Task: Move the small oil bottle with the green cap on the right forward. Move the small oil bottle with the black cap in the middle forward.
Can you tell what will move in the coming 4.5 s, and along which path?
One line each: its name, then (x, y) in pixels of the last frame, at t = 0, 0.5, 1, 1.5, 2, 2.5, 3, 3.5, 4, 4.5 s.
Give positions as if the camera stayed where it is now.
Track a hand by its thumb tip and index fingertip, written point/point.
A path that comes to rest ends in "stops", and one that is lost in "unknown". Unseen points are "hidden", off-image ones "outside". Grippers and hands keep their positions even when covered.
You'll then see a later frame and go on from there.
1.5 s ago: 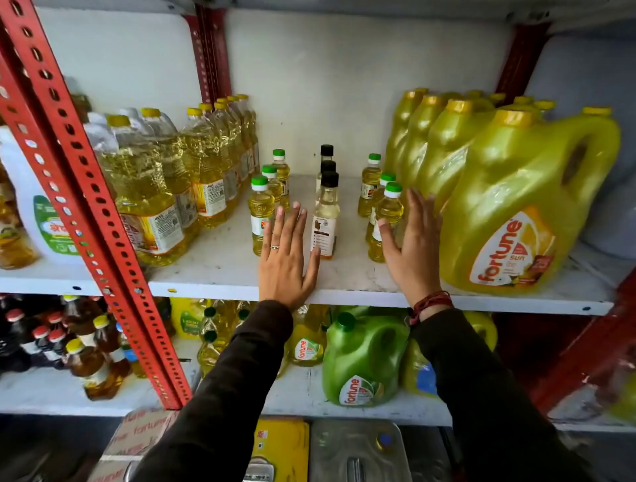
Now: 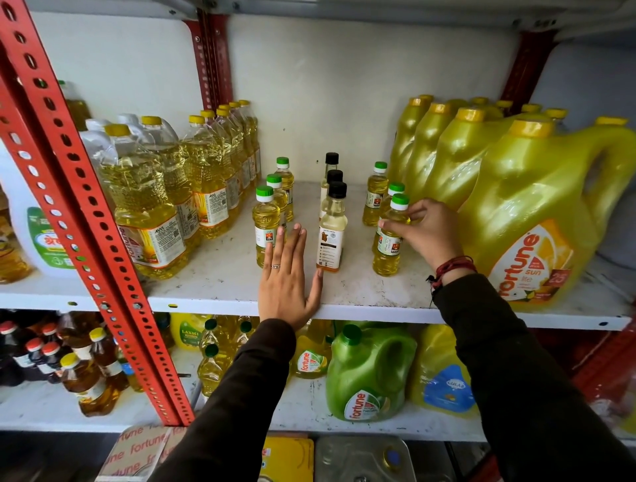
small green-capped oil bottle: (391, 237) (391, 237) (405, 253) (415, 263) stops
small black-capped oil bottle: (332, 230) (332, 230) (332, 230) (332, 230) (332, 230) (332, 231) (333, 230) (334, 232) (334, 249) (335, 255)
right hand: (378, 222)/(403, 214) (382, 224)/(401, 212) (396, 240)/(414, 226) (404, 249)/(424, 233) (410, 192)/(440, 169) (328, 212)/(337, 199) (323, 214)/(344, 206) (328, 215)/(334, 213) (328, 229)/(334, 228) (330, 235)/(338, 236)

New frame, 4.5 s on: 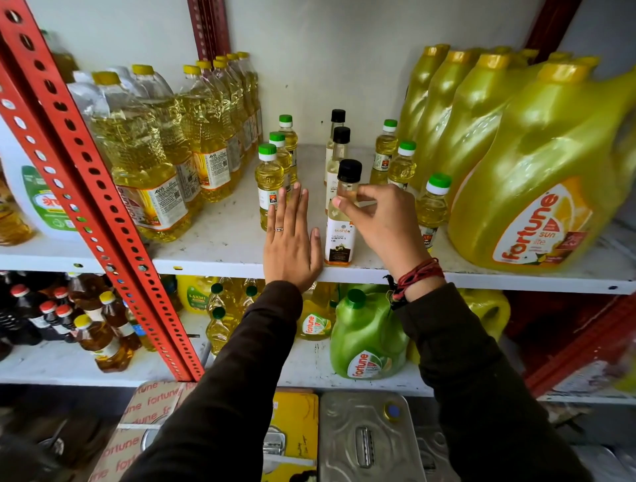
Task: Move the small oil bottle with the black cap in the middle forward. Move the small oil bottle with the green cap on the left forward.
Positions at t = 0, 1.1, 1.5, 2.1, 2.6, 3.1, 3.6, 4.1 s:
small black-capped oil bottle: (342, 216) (308, 198) stops
small green-capped oil bottle: (269, 186) (269, 186) (264, 189) (262, 189) (262, 190) (261, 194) (254, 213) (255, 214)
left hand: (314, 227)/(299, 189) (243, 217)/(228, 183) stops
right hand: (337, 194)/(344, 196) (263, 158)/(280, 127) (261, 173)/(269, 166) (247, 169)/(273, 156) (248, 171)/(264, 164) (248, 174)/(264, 167) (235, 190)/(258, 185) (234, 191)/(262, 185)

